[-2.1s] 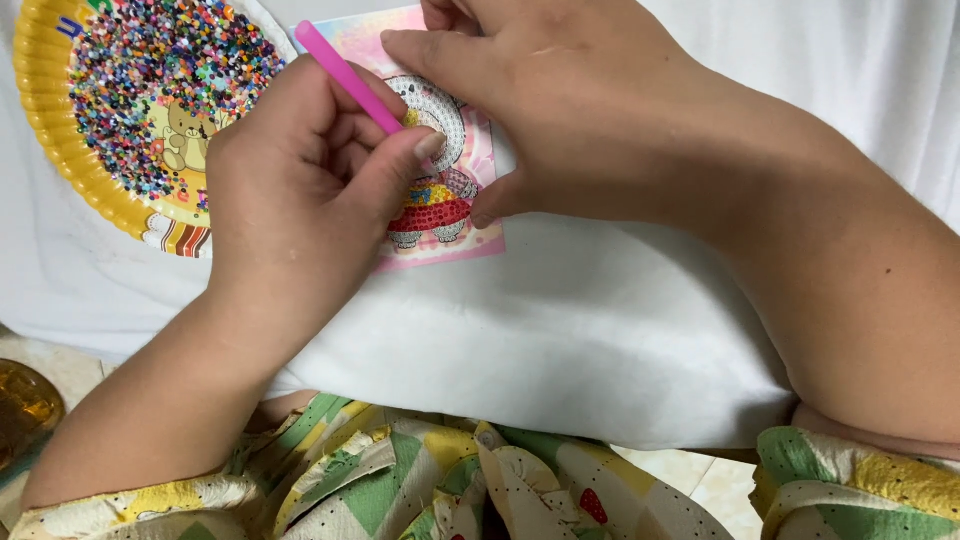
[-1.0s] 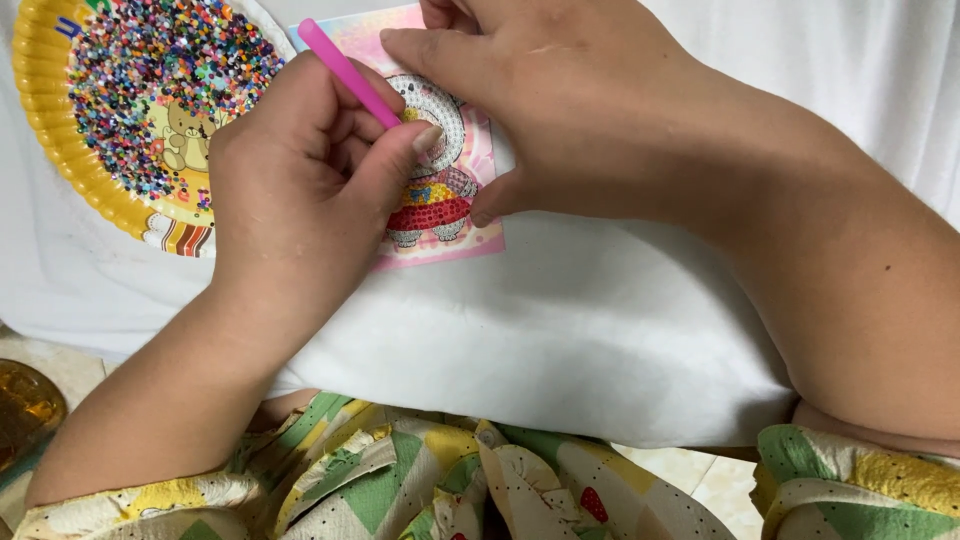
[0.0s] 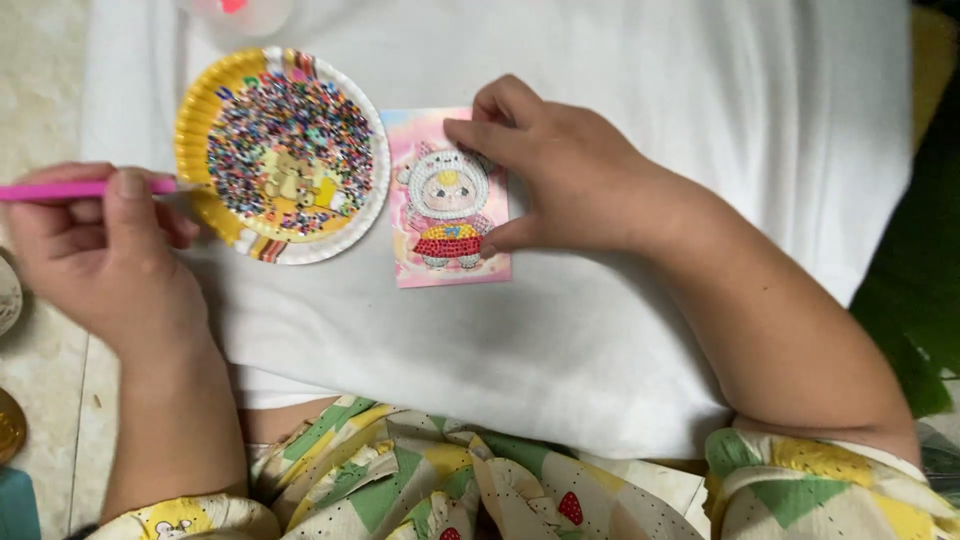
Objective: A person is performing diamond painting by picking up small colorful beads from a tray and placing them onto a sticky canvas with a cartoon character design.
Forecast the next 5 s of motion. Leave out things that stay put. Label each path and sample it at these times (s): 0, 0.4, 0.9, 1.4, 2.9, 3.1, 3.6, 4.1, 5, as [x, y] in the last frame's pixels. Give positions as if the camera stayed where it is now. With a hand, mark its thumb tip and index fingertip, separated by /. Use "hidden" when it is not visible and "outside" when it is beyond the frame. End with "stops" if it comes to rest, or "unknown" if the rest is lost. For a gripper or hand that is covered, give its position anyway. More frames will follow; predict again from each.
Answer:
pink diamond painting pen: [93, 189] [96, 181] [91, 181] [99, 181] [398, 145] [249, 112] [418, 142] [408, 120] [403, 69]
left hand: [123, 164]/[100, 181] [129, 164]/[118, 179] [125, 168]/[118, 181] [129, 167]/[118, 184] [374, 154]/[371, 141] [244, 128]/[255, 127] [375, 147]/[378, 145] [380, 136]/[364, 143] [390, 126]/[365, 103]
right hand: [496, 248]/[453, 136] [527, 215]/[509, 107] [444, 330]/[436, 236] [448, 322]/[440, 237] [459, 297]/[484, 184] stops

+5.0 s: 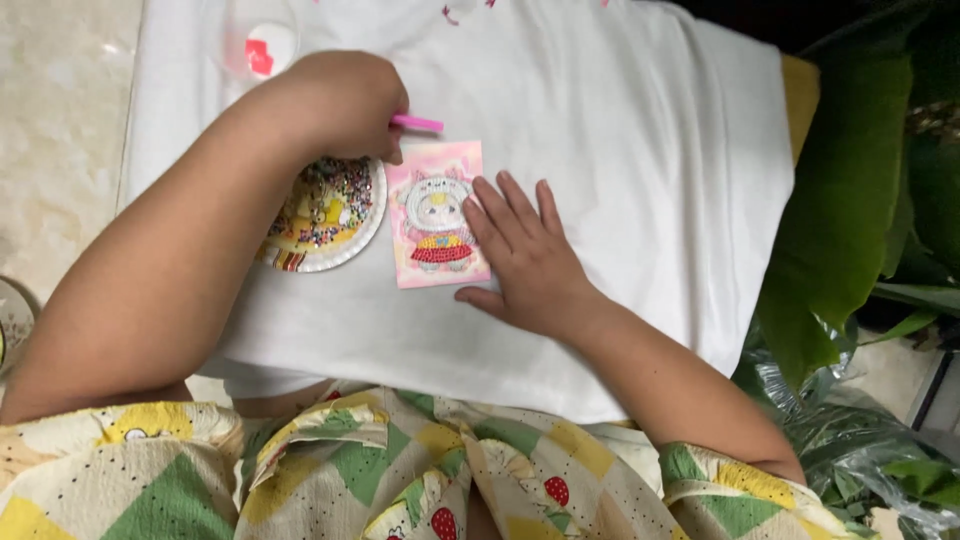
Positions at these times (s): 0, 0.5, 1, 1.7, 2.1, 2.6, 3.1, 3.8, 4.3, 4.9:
pink diamond painting pen: [401, 120] [399, 125] [334, 124] [449, 147] [301, 175] [140, 187] [177, 172] [243, 175] [260, 161] [279, 209]
left hand: [392, 163]/[371, 146] [395, 143]/[372, 142] [355, 148]/[328, 159] [390, 141]/[400, 148] [297, 186]/[295, 175] [147, 146]/[205, 139] [209, 170]/[213, 159] [265, 175]/[270, 172] [268, 180]/[270, 144] [281, 226]/[296, 204]

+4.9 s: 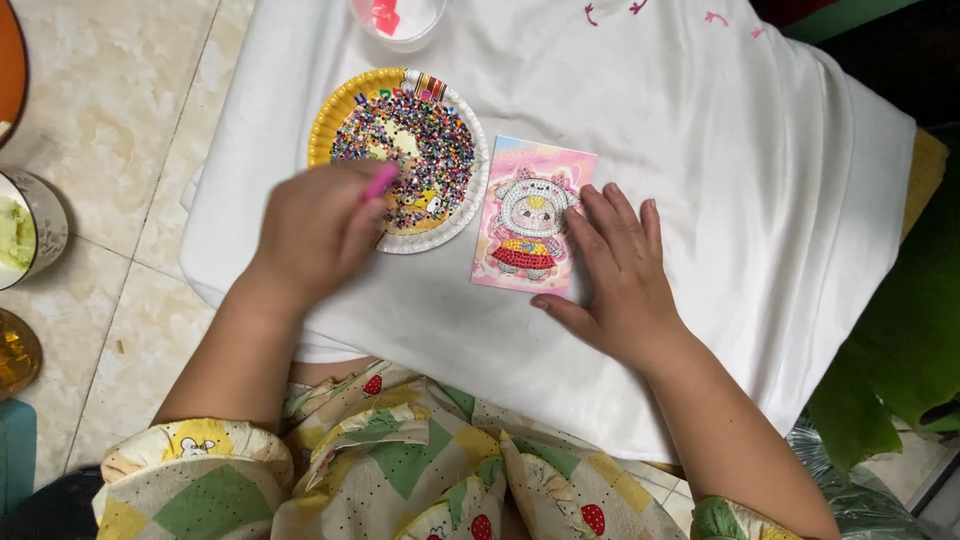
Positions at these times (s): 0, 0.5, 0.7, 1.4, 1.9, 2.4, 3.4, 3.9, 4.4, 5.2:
pink diamond painting pen: [378, 183] [354, 137] [372, 145] [361, 142] [525, 228] [531, 225] [276, 90] [331, 117] [319, 111] [328, 120]
left hand: [379, 202]/[392, 180] [381, 142]/[373, 139] [396, 149]/[386, 145] [390, 145]/[379, 137] [539, 239]/[541, 226] [543, 233]/[543, 220] [311, 88]/[290, 83] [359, 123]/[349, 112] [345, 111]/[335, 107] [336, 107]/[351, 138]
right hand: [536, 300]/[569, 213] [538, 301]/[569, 213] [537, 301]/[569, 213] [535, 296]/[568, 213] [533, 289]/[571, 212] [533, 284]/[569, 210] [534, 292]/[546, 226] [535, 285]/[537, 239] [535, 285]/[527, 249] [538, 286]/[542, 231]

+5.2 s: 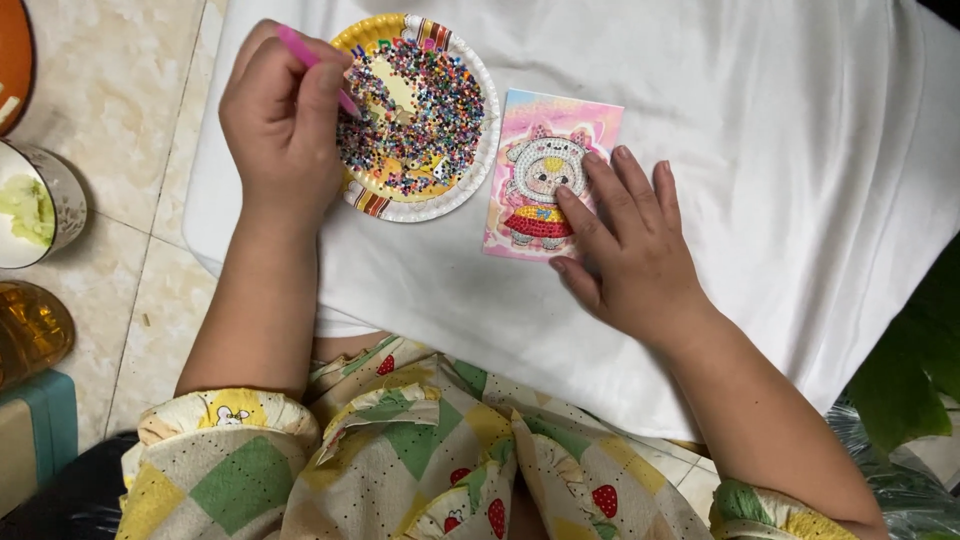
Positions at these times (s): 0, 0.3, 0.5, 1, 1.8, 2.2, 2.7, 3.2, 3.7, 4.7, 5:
pink diamond painting pen: [319, 71] [345, 66] [371, 75] [374, 75] [441, 137] [542, 203] [546, 199] [534, 189] [318, 27] [352, 48] [393, 66]
left hand: [327, 55]/[347, 92] [352, 61]/[362, 59] [381, 72]/[387, 72] [383, 69]/[392, 75] [460, 146]/[463, 136] [554, 210]/[561, 199] [555, 206]/[561, 191] [547, 192]/[557, 182] [346, 25]/[336, 12] [378, 55]/[371, 43] [412, 74]/[413, 69]
right hand: [556, 255]/[560, 194] [557, 255]/[563, 194] [557, 256]/[564, 193] [557, 256]/[563, 193] [559, 261]/[580, 182] [557, 251]/[587, 175] [555, 244]/[600, 162] [557, 244]/[600, 163] [560, 251]/[567, 199] [560, 250]/[578, 182] [558, 253]/[581, 181]

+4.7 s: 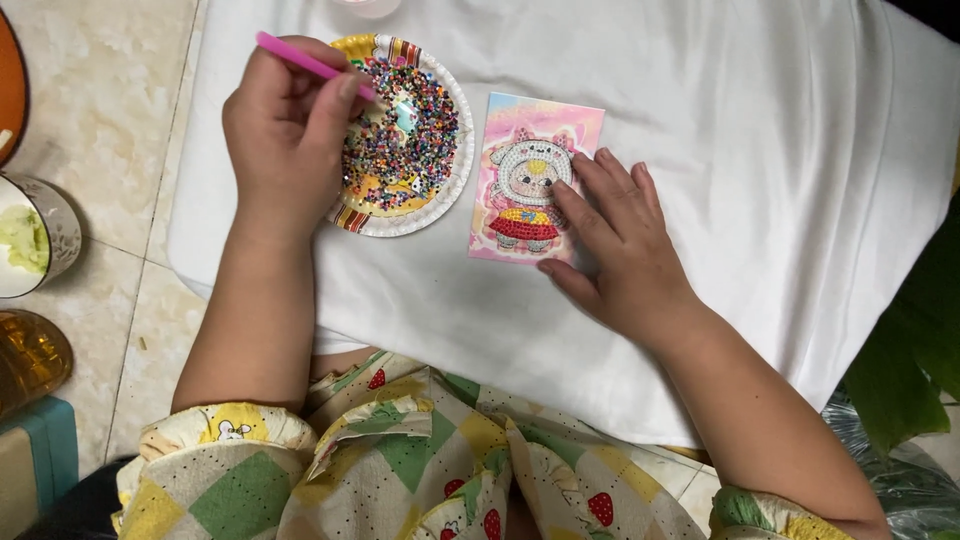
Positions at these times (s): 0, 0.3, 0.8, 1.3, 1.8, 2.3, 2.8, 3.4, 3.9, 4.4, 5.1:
pink diamond painting pen: [321, 69] [363, 85] [352, 81] [521, 192] [529, 201] [519, 190] [298, 57] [314, 62] [399, 115] [408, 130] [334, 79]
left hand: [348, 75]/[340, 64] [383, 92]/[384, 87] [377, 87]/[371, 77] [536, 202]/[542, 189] [542, 206]/[544, 201] [541, 202]/[539, 191] [335, 62]/[315, 52] [343, 69]/[334, 57] [411, 117]/[422, 134] [434, 143]/[432, 139] [354, 75]/[356, 70]
right hand: [543, 259]/[556, 190] [541, 261]/[558, 190] [543, 262]/[559, 189] [539, 259]/[565, 184] [537, 257]/[564, 182] [537, 258]/[561, 182] [544, 259]/[534, 213] [543, 262]/[550, 230] [545, 262]/[555, 228] [545, 258]/[547, 232] [544, 258]/[531, 242]

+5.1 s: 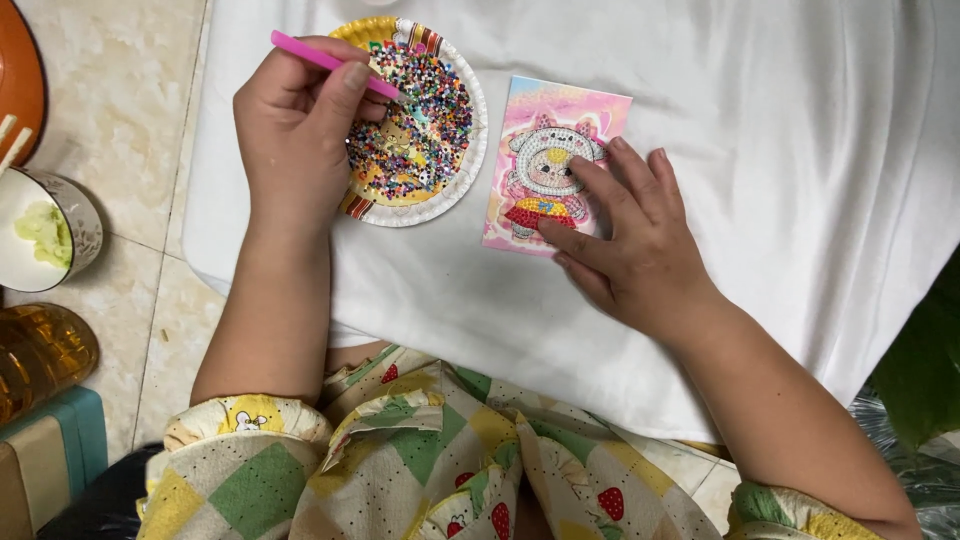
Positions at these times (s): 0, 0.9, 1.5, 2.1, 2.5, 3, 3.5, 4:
pink diamond painting pen: [339, 67] [335, 65] [306, 60] [300, 143] [311, 149] [314, 150] [319, 153] [320, 156]
left hand: [359, 63]/[361, 57] [345, 55]/[349, 64] [310, 44]/[323, 60] [331, 152]/[316, 137] [344, 153]/[325, 139] [346, 153]/[332, 140] [352, 152]/[339, 140] [352, 156]/[339, 146]
right hand: [556, 249]/[543, 233] [557, 247]/[554, 223] [556, 250]/[556, 213] [555, 252]/[557, 206] stops

